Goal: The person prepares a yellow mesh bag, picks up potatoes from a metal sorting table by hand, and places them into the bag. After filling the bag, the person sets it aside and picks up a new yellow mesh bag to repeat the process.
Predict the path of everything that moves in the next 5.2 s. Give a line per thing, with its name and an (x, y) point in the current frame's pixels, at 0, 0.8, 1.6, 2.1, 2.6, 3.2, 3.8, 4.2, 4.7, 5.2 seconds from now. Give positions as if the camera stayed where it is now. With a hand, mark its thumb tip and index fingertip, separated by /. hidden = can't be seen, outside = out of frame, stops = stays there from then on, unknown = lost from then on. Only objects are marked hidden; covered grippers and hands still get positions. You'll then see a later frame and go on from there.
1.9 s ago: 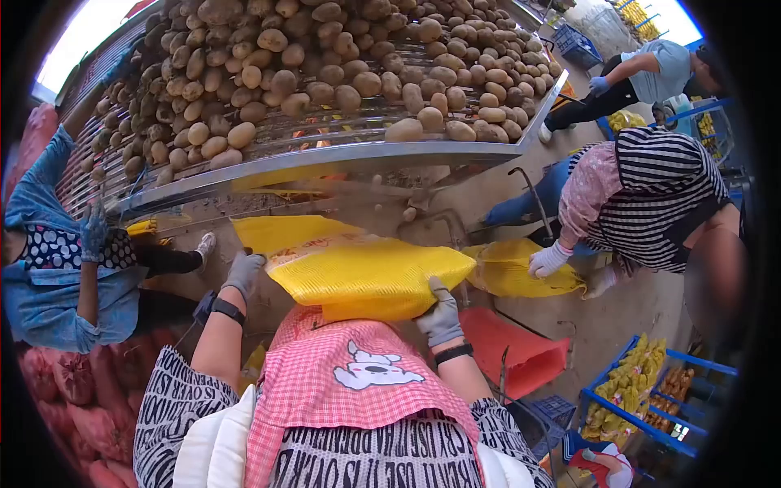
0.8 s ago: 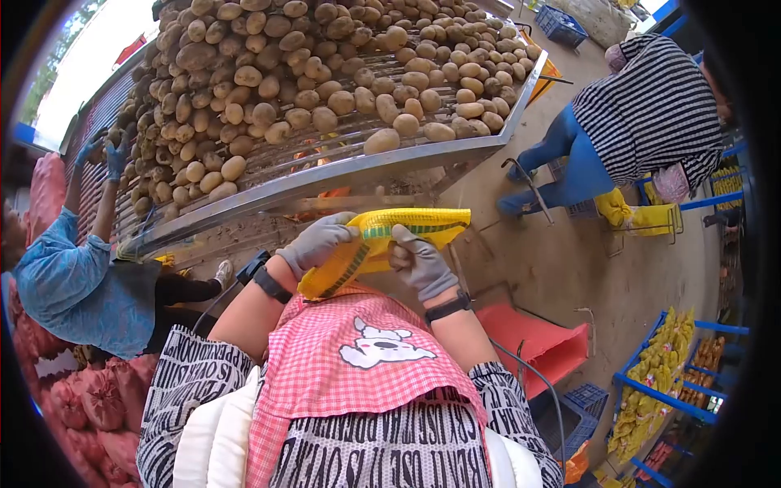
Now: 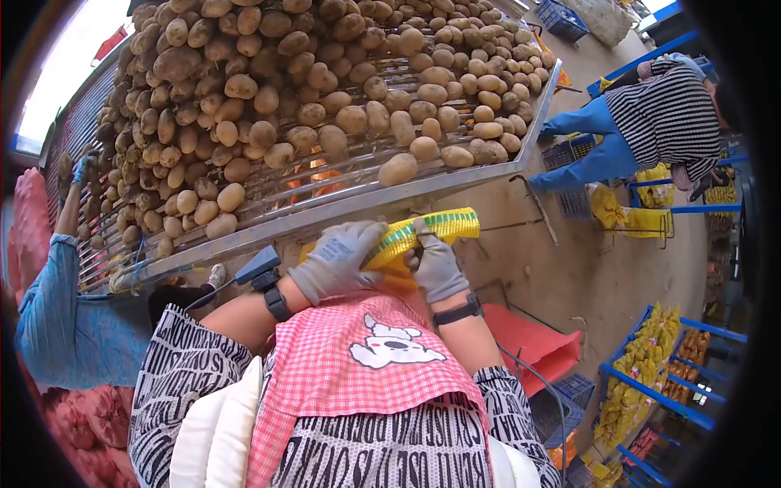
yellow mesh bag: (397, 244) (407, 249) (468, 220) (578, 242) (517, 272) (499, 285) (496, 273) (506, 243) (514, 239) (500, 235)
left hand: (381, 271)/(383, 230) (399, 217)/(405, 203) (509, 176)/(516, 172) (593, 226)/(605, 221) (525, 236)/(529, 234) (510, 267)/(507, 263) (519, 250)/(525, 247) (512, 195)/(513, 191) (510, 192)/(512, 191) (477, 202)/(482, 195)
right hand: (417, 221)/(409, 232) (450, 190)/(436, 195) (555, 191)/(537, 193) (653, 254)/(651, 238) (555, 276)/(554, 272) (543, 276)/(530, 278) (527, 277)/(530, 274) (546, 254)/(559, 243) (539, 254)/(540, 241) (518, 273)/(523, 271)

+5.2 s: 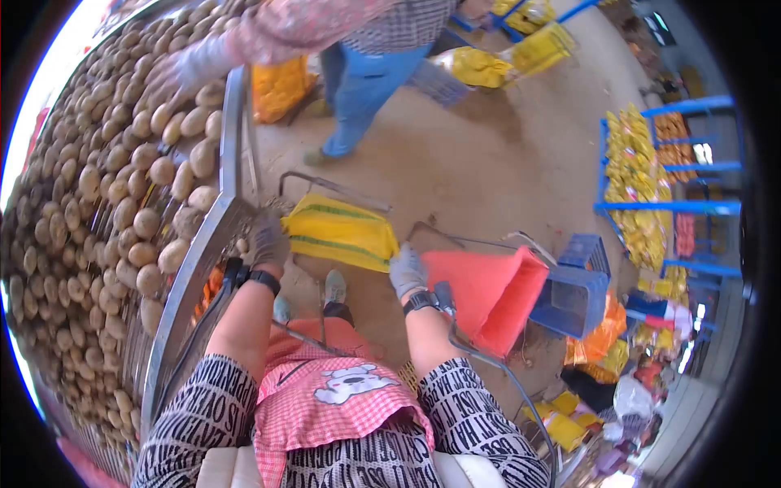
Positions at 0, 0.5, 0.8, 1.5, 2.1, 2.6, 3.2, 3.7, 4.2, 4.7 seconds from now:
yellow mesh bag: (339, 232) (336, 253) (338, 250) (342, 266) (348, 277) (350, 329) stops
left hand: (279, 229)/(280, 215) (281, 254)/(276, 235) (287, 263)/(291, 254) (296, 266)/(291, 259) (301, 293)/(302, 298) (320, 273)/(313, 266) (184, 400)/(183, 386) (143, 440)/(137, 435) (135, 426)/(125, 420) (146, 374)/(132, 364)
right hand: (391, 256)/(399, 245) (378, 283)/(386, 276) (386, 288)/(395, 280) (392, 305)/(405, 302) (382, 317)/(382, 323) (383, 313)/(375, 305) (367, 268)/(368, 243) (171, 343)/(153, 329) (172, 350)/(154, 326) (164, 366)/(160, 334)

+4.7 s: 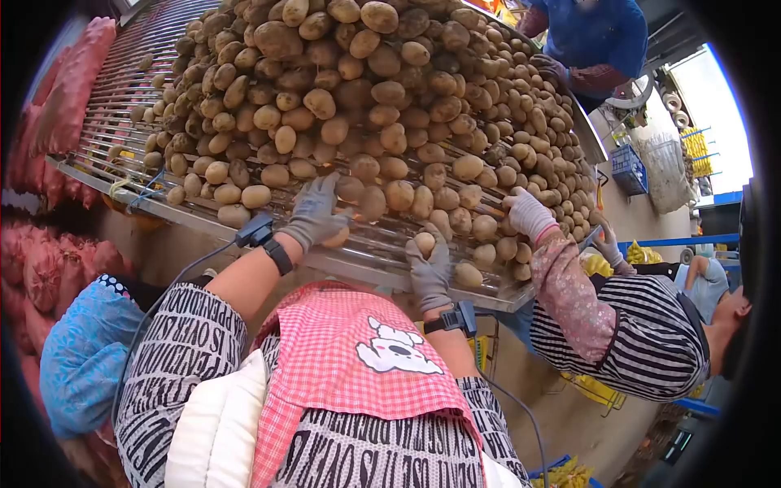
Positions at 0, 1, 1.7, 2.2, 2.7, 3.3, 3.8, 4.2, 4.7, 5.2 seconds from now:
handful of potatoes: (423, 244) (441, 248) (442, 258) (402, 198) (437, 233) (495, 332) (488, 355) (469, 363) (457, 380) hidden
handful of potatoes: hidden hidden hidden hidden hidden hidden (429, 199) (462, 245) (491, 265) hidden
left hand: (347, 208)/(336, 182) (379, 226)/(383, 179) (381, 245)/(393, 223) (369, 180)/(370, 166) (376, 186)/(383, 168) (424, 253)/(439, 225) (413, 203)/(423, 181) (451, 255)/(474, 239) (504, 271)/(500, 267) (482, 336)/(478, 334)
right hand: (410, 243)/(429, 227) (429, 245)/(439, 229) (449, 239)/(446, 234) (401, 214)/(404, 177) (445, 221)/(436, 204) (519, 333)/(503, 305) (513, 358)/(498, 328) (500, 369)/(485, 348) (475, 385)/(469, 367) (461, 387)/(443, 378)

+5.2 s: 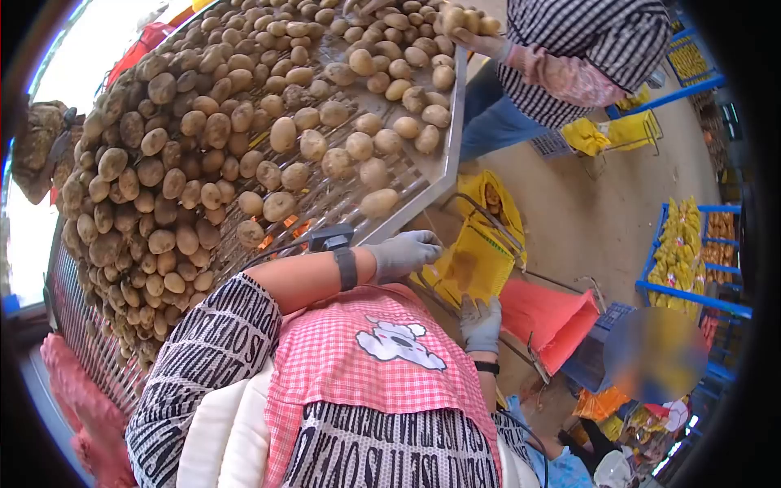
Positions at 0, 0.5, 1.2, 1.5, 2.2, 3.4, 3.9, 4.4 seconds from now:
handful of potatoes: hidden (339, 169) (243, 236) (229, 277) (318, 259) hidden hidden hidden
handful of potatoes: hidden hidden (296, 133) (272, 133) (461, 254) hidden hidden hidden
left hand: (440, 254)/(442, 251) (337, 187)/(326, 152) (214, 248)/(259, 226) (189, 286)/(231, 262) (291, 258)/(347, 242) (361, 212)/(346, 200) (271, 281)/(234, 253) (296, 232)/(253, 204)
right hand: (495, 296)/(477, 297) (398, 182)/(400, 167) (303, 130)/(296, 114) (271, 131)/(261, 109) (470, 241)/(451, 229) (433, 229)/(412, 227) (488, 255)/(473, 257) (469, 246)/(458, 248)

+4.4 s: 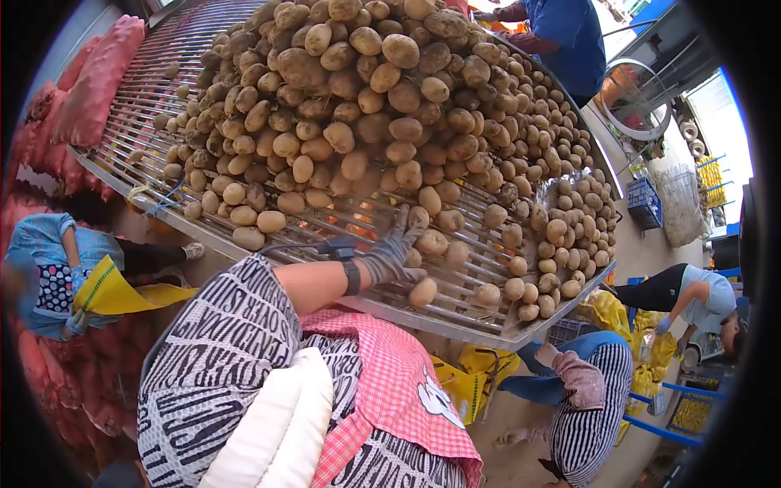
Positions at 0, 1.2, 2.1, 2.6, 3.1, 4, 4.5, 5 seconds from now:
handful of potatoes: hidden (349, 220) (388, 240) (371, 248) (258, 228) stops
left hand: (425, 275)/(424, 222) (360, 226)/(344, 205) (389, 242)/(394, 221) (381, 264)/(389, 237) (235, 205)/(271, 203) (236, 199)/(274, 203) stops
right hand: (474, 396)/(462, 388) (467, 289)/(461, 274) (467, 257)/(476, 232) (464, 251)/(475, 233) (314, 176)/(314, 151) (322, 181)/(320, 162) (334, 215)/(327, 200) (327, 218)/(342, 191)

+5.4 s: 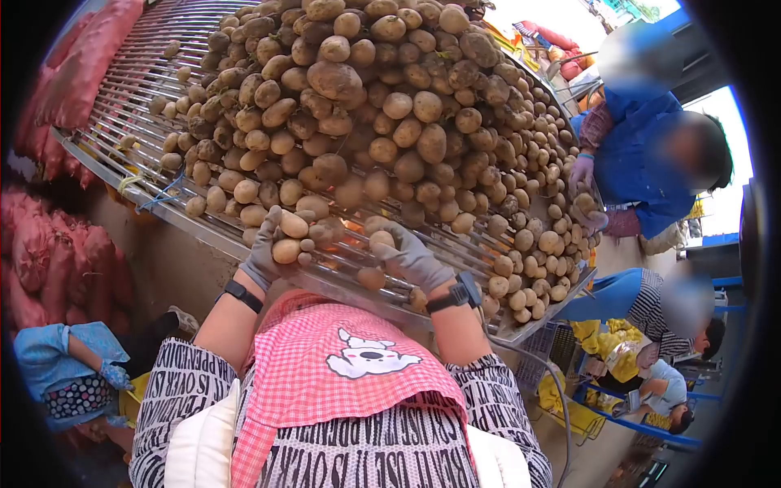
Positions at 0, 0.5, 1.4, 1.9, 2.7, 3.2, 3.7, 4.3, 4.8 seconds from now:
handful of potatoes: (290, 238) (437, 333) (430, 467) hidden hidden hidden hidden hidden hidden
handful of potatoes: (382, 240) (465, 383) (387, 487) outside hidden hidden hidden hidden hidden
large muddy potato: (334, 81) (334, 81) (334, 81) (334, 81) (334, 81) outside (376, 20) (405, 183) (438, 275)
left hand: (271, 206)/(308, 213) (461, 305)/(457, 337) (443, 474)/(436, 473) (464, 451)/(453, 454) (354, 134)/(363, 136) (344, 8)/outside (373, 33)/(364, 1) (386, 189)/(420, 152) (383, 87)/(386, 91)
right hand: (370, 252)/(371, 234) (497, 394)/(458, 363) outside/(400, 486) outside (450, 230)/(440, 220) (350, 69)/(351, 67) (363, 116)/(359, 116) (435, 182)/(410, 163) (462, 283)/(453, 254)

